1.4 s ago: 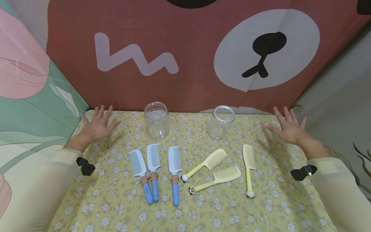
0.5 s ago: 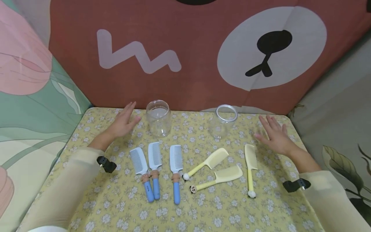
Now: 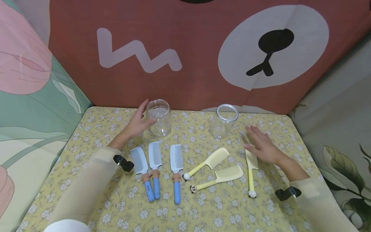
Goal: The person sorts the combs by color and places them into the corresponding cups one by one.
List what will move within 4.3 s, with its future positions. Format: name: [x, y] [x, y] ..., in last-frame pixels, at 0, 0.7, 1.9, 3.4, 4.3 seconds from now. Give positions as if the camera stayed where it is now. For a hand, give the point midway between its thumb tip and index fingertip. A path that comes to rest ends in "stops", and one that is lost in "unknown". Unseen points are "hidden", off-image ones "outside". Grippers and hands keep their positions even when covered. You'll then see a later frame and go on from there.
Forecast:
yellow comb with panda handle: [251, 169] [252, 169] [253, 168] [254, 135] [214, 91]
left hand: [153, 109] [159, 112] stops
right hand: [248, 136] [247, 155] [255, 153] [266, 112] [224, 59]

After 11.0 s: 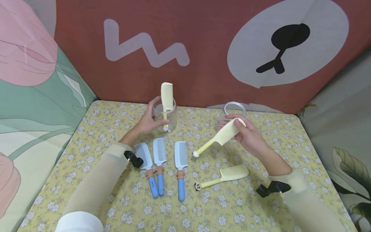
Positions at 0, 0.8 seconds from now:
yellow comb with panda handle: [217, 139] [212, 92]
right hand: [231, 119] [226, 63]

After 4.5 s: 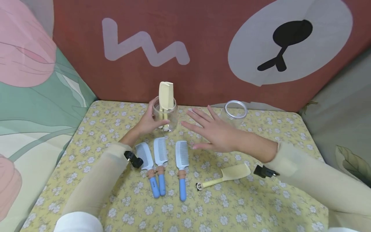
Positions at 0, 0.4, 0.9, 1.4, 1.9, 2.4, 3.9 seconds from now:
yellow comb with panda handle: [223, 178] [223, 178] [223, 178] [223, 178] [223, 178] [225, 181] [226, 164]
right hand: [188, 136] [211, 155] [228, 169] [235, 170] [236, 172] [240, 178] [237, 143]

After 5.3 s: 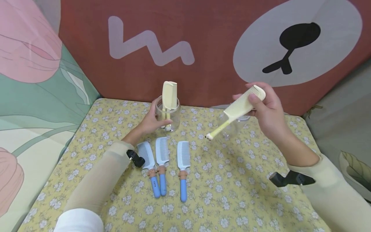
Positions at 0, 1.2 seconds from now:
yellow comb with panda handle: [232, 117] [193, 74]
right hand: [248, 90] [201, 41]

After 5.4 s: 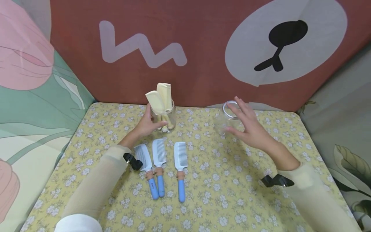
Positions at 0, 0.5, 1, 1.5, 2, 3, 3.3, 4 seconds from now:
left hand: [163, 111] [162, 110] [162, 111] [162, 111] [159, 120] [142, 152] [142, 153] [134, 147]
right hand: [228, 117] [243, 109] [237, 110] [233, 112] stops

